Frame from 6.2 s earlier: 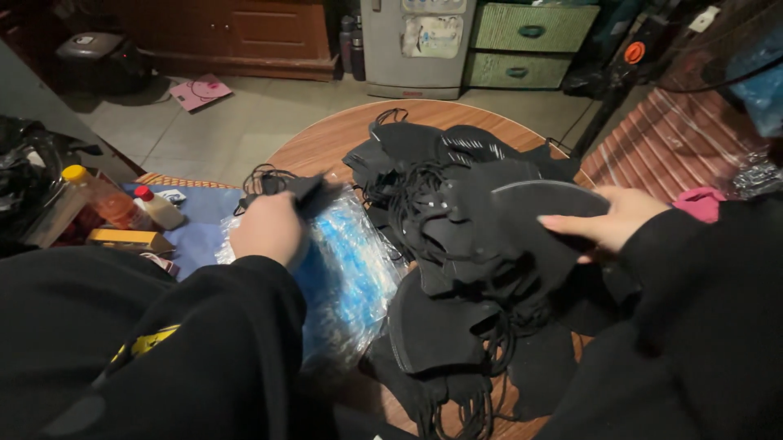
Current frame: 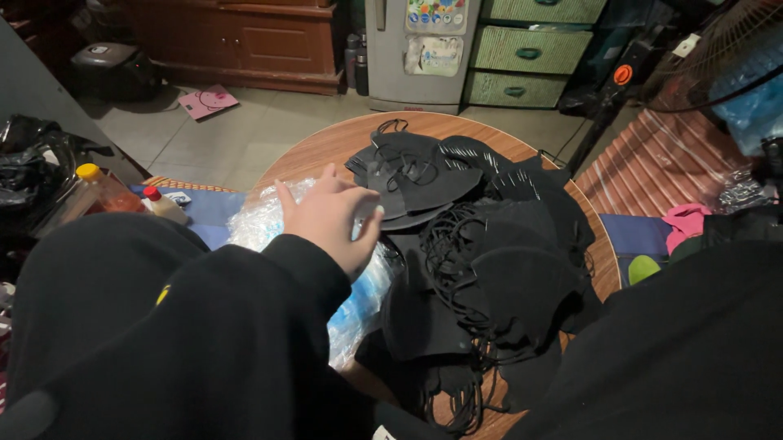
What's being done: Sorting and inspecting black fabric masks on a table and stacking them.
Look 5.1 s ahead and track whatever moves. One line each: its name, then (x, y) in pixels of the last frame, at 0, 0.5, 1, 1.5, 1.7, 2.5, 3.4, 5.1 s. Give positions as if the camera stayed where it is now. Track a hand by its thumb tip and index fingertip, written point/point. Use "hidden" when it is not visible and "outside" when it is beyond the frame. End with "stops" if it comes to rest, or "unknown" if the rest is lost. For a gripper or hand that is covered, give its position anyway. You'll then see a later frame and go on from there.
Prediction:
bundle of black masks: (508, 177) (508, 177) (508, 177) (487, 129) (471, 200) (461, 222) (460, 253) (460, 253)
left hand: (379, 221)/(380, 200) (377, 215)/(377, 197) (388, 234)/(388, 221) (409, 267)/(380, 275) (406, 272)/(374, 266) (453, 278)/(431, 271) (405, 259)/(369, 275) (398, 269)/(372, 262)

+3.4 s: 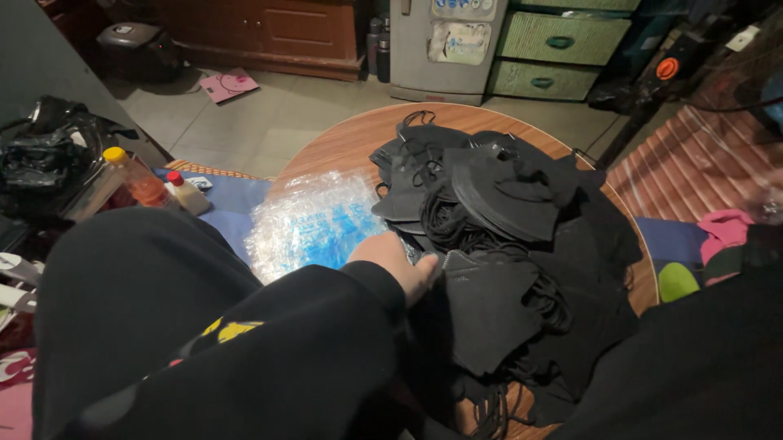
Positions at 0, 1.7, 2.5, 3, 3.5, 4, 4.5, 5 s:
stack of black masks: hidden hidden hidden hidden (515, 229) (561, 222) (576, 219) (537, 220)
left hand: (438, 256)/(398, 270) (428, 266)/(400, 256) (439, 268)/(408, 262) (447, 244)/(416, 269) (445, 238)/(416, 252) (416, 225)/(398, 240) (381, 161)/(376, 173) (469, 192)/(476, 210)

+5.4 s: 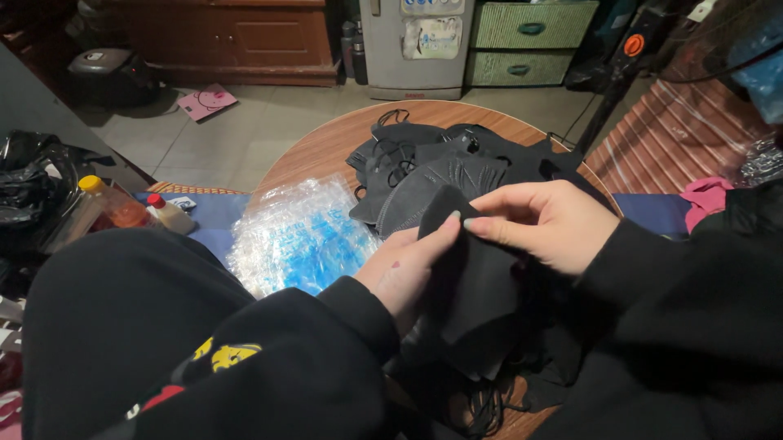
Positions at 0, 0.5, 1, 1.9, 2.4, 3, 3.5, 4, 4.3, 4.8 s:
stack of black masks: (471, 263) (460, 235) (444, 226) (467, 226) (470, 225) (459, 215) (443, 208) (448, 209) (434, 212) (455, 214)
black fabric mask: hidden (537, 204) (564, 124) (470, 223) (472, 223) hidden hidden hidden hidden hidden
black fabric mask: hidden hidden hidden hidden hidden hidden (533, 181) (563, 127) (483, 169) (461, 210)
left hand: (488, 212)/(484, 236) (434, 195)/(467, 186) (425, 191)/(461, 206) (460, 199)/(480, 211) (474, 193)/(488, 217) (444, 189)/(462, 209) (421, 185)/(437, 196) (428, 187)/(447, 195) (427, 182)/(445, 194) (441, 176)/(472, 189)
right hand: (464, 226)/(454, 208) (518, 199)/(549, 164) (586, 107)/(581, 127) (476, 185)/(466, 170) (477, 190)/(467, 166) (485, 207)/(523, 210) (535, 143)/(528, 149) (590, 88)/(607, 97) (522, 152)/(524, 126) (475, 185)/(467, 164)

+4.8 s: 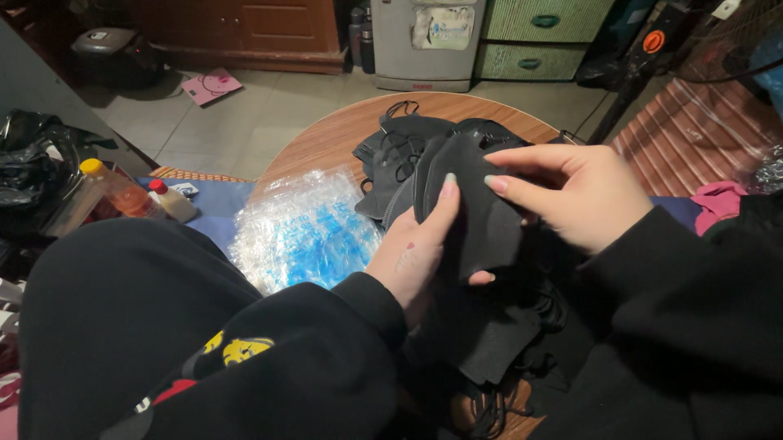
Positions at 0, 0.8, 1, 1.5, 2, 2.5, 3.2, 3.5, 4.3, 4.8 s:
stack of black masks: (469, 214) (471, 221) (478, 219) (480, 224) (471, 200) (359, 176) (400, 191) (444, 210) (472, 213) (475, 220)
black fabric mask: hidden hidden hidden hidden hidden (458, 197) (512, 161) (547, 115) (478, 211) (479, 220)
left hand: (457, 175)/(487, 189) (470, 197)/(485, 211) (475, 208)/(480, 227) (492, 206)/(487, 250) (439, 176)/(452, 211) (339, 146)/(354, 183) (376, 162)/(414, 191) (431, 178)/(453, 198) (466, 174)/(493, 203) (508, 191)/(502, 230)
right hand: (490, 184)/(483, 161) (488, 191)/(475, 173) (482, 190)/(476, 125) (472, 204)/(448, 175) (501, 218)/(490, 166) (469, 196)/(501, 162) (542, 151)/(559, 148) (582, 116)/(594, 96) (495, 188)/(478, 161) (491, 199)/(483, 166)

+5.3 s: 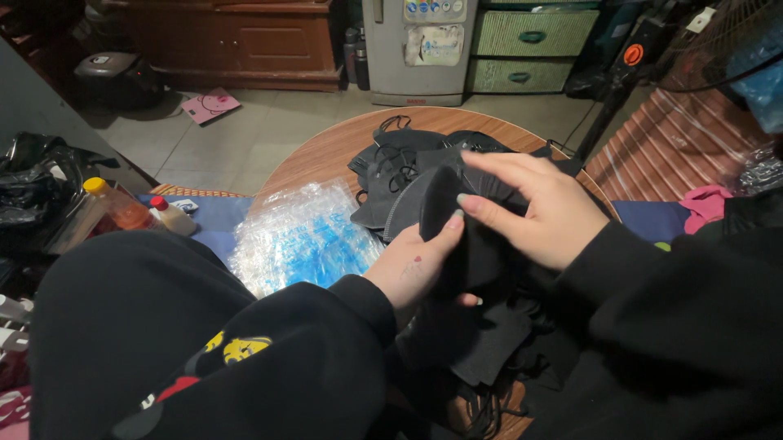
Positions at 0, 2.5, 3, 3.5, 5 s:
stack of black masks: (462, 232) (451, 225) (454, 225) (450, 220) (420, 205)
left hand: (482, 214)/(484, 243) (441, 194)/(453, 226) (463, 195)/(468, 232) (463, 189)/(471, 226) (405, 183)/(429, 202)

